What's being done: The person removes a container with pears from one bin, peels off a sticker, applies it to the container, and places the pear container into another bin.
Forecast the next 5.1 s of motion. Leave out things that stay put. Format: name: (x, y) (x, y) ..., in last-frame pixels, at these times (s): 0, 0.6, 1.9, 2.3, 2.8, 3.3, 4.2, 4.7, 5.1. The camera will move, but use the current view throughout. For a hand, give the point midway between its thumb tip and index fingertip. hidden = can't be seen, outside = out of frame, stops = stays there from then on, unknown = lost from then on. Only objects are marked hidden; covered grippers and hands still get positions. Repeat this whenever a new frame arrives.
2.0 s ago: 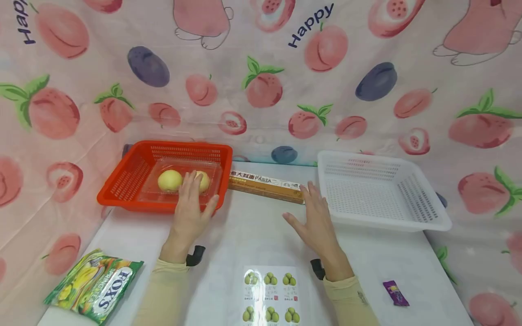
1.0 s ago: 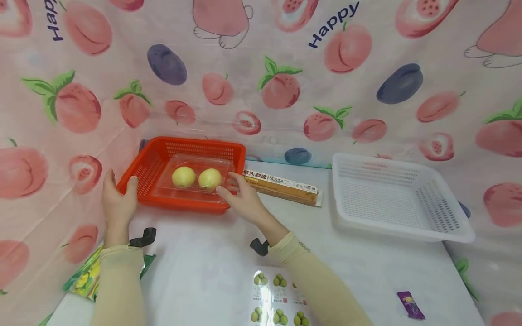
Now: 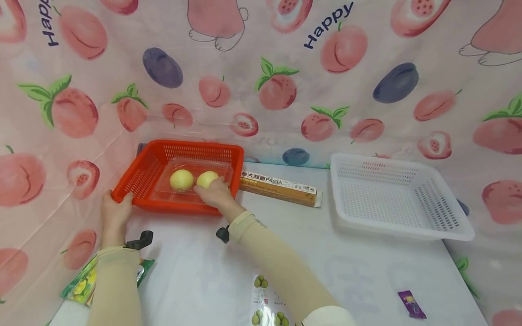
clear plastic container with two pears: (194, 180) (190, 179) (186, 179) (184, 178) (185, 173) (199, 172) (274, 204) (282, 221) (282, 223)
right hand: (213, 182) (210, 180) (214, 182) (214, 174) (220, 167) (241, 164) (319, 203) (322, 220) (322, 221)

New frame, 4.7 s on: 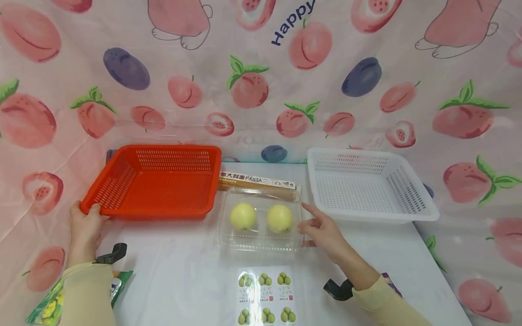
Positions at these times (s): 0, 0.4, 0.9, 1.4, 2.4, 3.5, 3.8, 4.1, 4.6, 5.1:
left hand: (90, 200) (87, 202) (84, 184) (137, 178) (229, 255) (242, 277) (242, 279) (244, 279) (249, 275) (249, 272)
right hand: (301, 214) (301, 214) (303, 213) (307, 211) (277, 250) (259, 280) (258, 280) (259, 282) (262, 282) (264, 278)

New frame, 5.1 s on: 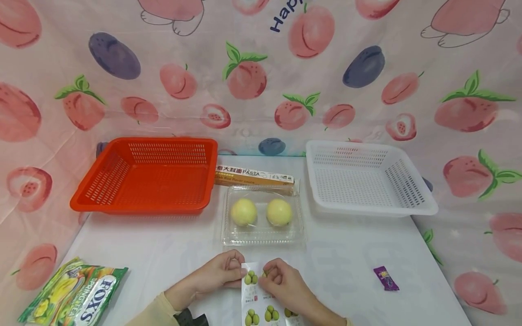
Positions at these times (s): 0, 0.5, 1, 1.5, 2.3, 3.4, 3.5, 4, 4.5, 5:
pear label sticker: (250, 285) (252, 278) (252, 275) (247, 281) (261, 251) (267, 200) (267, 200) (265, 205) stops
left hand: (247, 269) (250, 262) (250, 260) (245, 262) (252, 256) (262, 207) (261, 207) (262, 213) (262, 215) (262, 209)
right hand: (262, 275) (261, 275) (261, 275) (258, 278) (272, 250) (277, 201) (276, 201) (276, 206) (276, 209) (275, 205)

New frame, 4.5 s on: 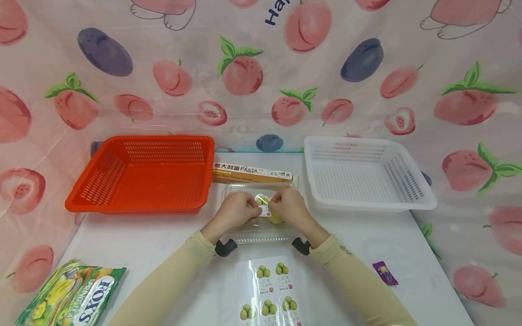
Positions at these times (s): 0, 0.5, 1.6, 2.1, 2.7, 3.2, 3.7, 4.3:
clear plastic container with two pears: (260, 214) (260, 214) (260, 214) (260, 214) (260, 211) (259, 210) (256, 201) (286, 179)
pear label sticker: (263, 205) (263, 206) (262, 205) (262, 205) (262, 204) (261, 203) (259, 192) (290, 169)
left hand: (260, 212) (260, 207) (224, 216) (224, 215) (229, 209) (227, 208) (220, 197) (248, 174)
right hand: (274, 207) (273, 202) (404, 178) (432, 187) (431, 194) stops

